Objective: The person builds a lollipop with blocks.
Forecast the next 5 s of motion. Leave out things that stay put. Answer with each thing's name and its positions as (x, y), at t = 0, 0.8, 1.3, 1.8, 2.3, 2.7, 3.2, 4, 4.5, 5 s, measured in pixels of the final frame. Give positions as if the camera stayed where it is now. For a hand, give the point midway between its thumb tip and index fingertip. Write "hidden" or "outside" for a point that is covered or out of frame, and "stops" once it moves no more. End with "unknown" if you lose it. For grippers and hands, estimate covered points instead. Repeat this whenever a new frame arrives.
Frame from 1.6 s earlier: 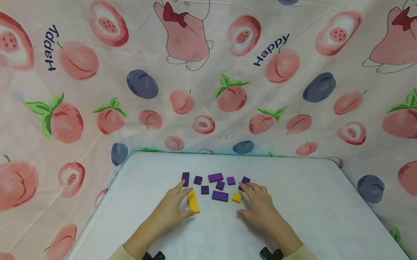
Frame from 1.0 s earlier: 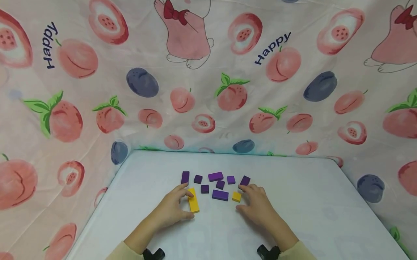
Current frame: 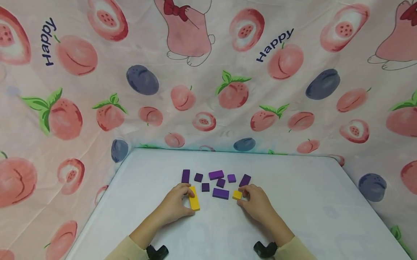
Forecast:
long yellow block: (194, 199) (194, 199) (197, 203) (202, 209) (206, 215) (209, 219) (211, 223) stops
small yellow cube: (238, 195) (237, 195) (237, 196) (235, 199) (232, 201) (230, 201) (227, 204) (223, 207) (221, 206) (219, 205)
left hand: (196, 205) (197, 205) (200, 209) (204, 216) (208, 222) (210, 226) (213, 230) (214, 233) (211, 232) (211, 231)
right hand: (239, 195) (240, 196) (239, 197) (237, 199) (234, 200) (232, 202) (229, 204) (225, 207) (223, 207) (220, 206)

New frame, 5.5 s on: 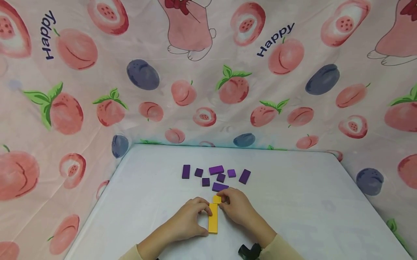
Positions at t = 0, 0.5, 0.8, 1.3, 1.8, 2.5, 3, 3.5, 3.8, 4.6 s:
left hand: (212, 225) (212, 225) (212, 225) (212, 225) (212, 225) (212, 225) (213, 218) (215, 213) stops
right hand: (219, 200) (221, 198) (220, 198) (219, 198) (219, 198) (219, 198) (220, 197) (223, 195) (225, 193) (227, 188)

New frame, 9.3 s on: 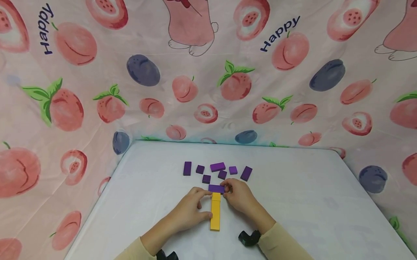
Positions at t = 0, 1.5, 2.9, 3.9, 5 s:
right hand: (223, 190) (223, 190) (224, 180) (225, 175) (226, 176)

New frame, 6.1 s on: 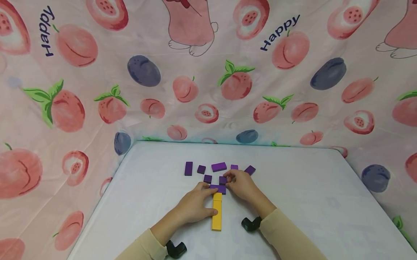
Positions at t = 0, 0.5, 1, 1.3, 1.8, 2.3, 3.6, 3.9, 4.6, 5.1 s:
right hand: (226, 180) (225, 179) (225, 179) (225, 179) (224, 179) (225, 180) (227, 178) (230, 177) (239, 174) (244, 173)

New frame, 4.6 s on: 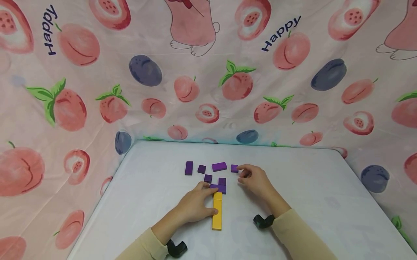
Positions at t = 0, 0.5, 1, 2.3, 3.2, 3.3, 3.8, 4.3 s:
dark purple rectangular block: (249, 171) (249, 171) (249, 171) (248, 172) (248, 172) (248, 172) (245, 174) (241, 174)
right hand: (239, 174) (244, 173) (248, 173) (250, 172) (250, 173) (250, 173) (247, 174) (242, 175)

